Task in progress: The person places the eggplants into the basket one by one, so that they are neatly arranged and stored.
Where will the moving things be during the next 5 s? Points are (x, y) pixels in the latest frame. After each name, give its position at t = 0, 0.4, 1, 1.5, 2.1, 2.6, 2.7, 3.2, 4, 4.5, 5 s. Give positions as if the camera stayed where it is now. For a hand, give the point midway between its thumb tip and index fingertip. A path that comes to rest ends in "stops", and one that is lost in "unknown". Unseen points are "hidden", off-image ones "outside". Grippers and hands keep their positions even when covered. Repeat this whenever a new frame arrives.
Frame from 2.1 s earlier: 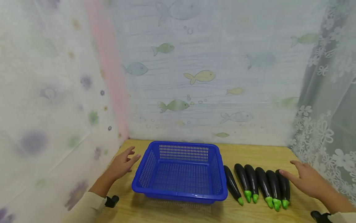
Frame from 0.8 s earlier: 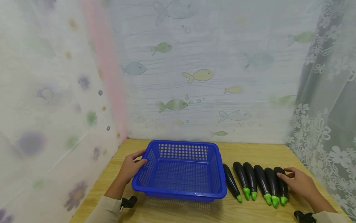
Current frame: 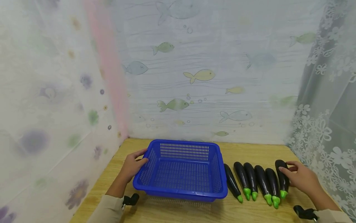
dark purple eggplant with green stem: (283, 178) (273, 171) (254, 164) (236, 158) (216, 156) (201, 156) (198, 156) (185, 159) (170, 167) stops
right hand: (281, 164) (271, 158) (251, 150) (234, 144) (214, 143) (199, 144) (197, 144) (185, 148) (171, 157) (172, 160) (172, 163)

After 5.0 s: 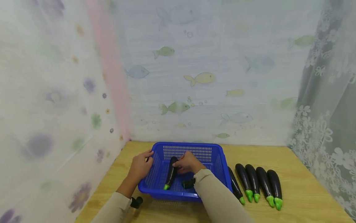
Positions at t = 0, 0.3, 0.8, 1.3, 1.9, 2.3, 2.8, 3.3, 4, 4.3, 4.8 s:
dark purple eggplant with green stem: (171, 172) (170, 173) (167, 174) (164, 174) stops
right hand: (174, 165) (173, 166) (169, 167) (166, 168) (164, 169) (164, 169) (168, 163) (172, 159) (192, 155) (202, 153) (225, 151)

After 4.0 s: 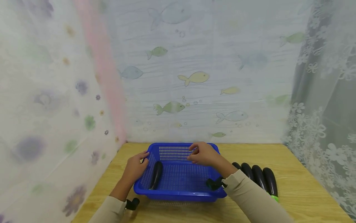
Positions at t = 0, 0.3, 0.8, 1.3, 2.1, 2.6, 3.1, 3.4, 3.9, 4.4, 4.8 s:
dark purple eggplant with green stem: (271, 184) (271, 184) (271, 184) (271, 184) (271, 184) (271, 184) (271, 184) (272, 187) (270, 180) (261, 173) (252, 167)
right hand: (186, 155) (197, 153) (220, 150) (242, 155) (266, 165) (268, 168) (268, 170) (268, 171) (268, 165) (260, 159) (250, 153)

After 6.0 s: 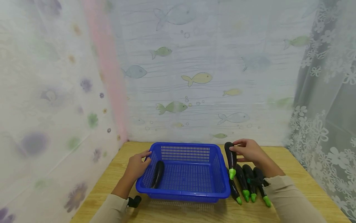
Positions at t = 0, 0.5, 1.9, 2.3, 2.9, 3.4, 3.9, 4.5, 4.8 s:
dark purple eggplant with green stem: (231, 160) (222, 160) (201, 162) (194, 164) (188, 167) (185, 169) (179, 171) (172, 173) (171, 174)
right hand: (229, 146) (220, 146) (199, 148) (192, 151) (187, 153) (183, 156) (178, 159) (173, 162) (172, 164)

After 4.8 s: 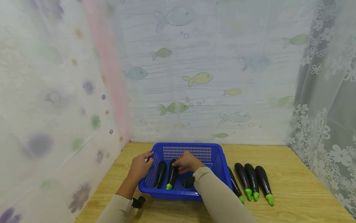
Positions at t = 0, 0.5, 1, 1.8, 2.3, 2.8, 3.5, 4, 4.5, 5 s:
right hand: (173, 164) (171, 165) (172, 165) (179, 154) (196, 149) (217, 149) (246, 158) (256, 164) (262, 169) (265, 171)

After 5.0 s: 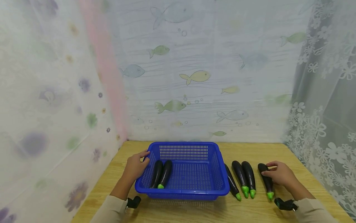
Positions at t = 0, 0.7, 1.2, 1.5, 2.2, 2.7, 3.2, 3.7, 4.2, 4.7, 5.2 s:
dark purple eggplant with green stem: (267, 181) (265, 180) (263, 176) (260, 172) (250, 165) (240, 161) (231, 157) (226, 157) (218, 157) (210, 158) (203, 159)
right hand: (262, 168) (263, 168) (261, 163) (257, 159) (247, 152) (238, 148) (230, 145) (223, 144) (215, 144) (208, 146) (201, 148)

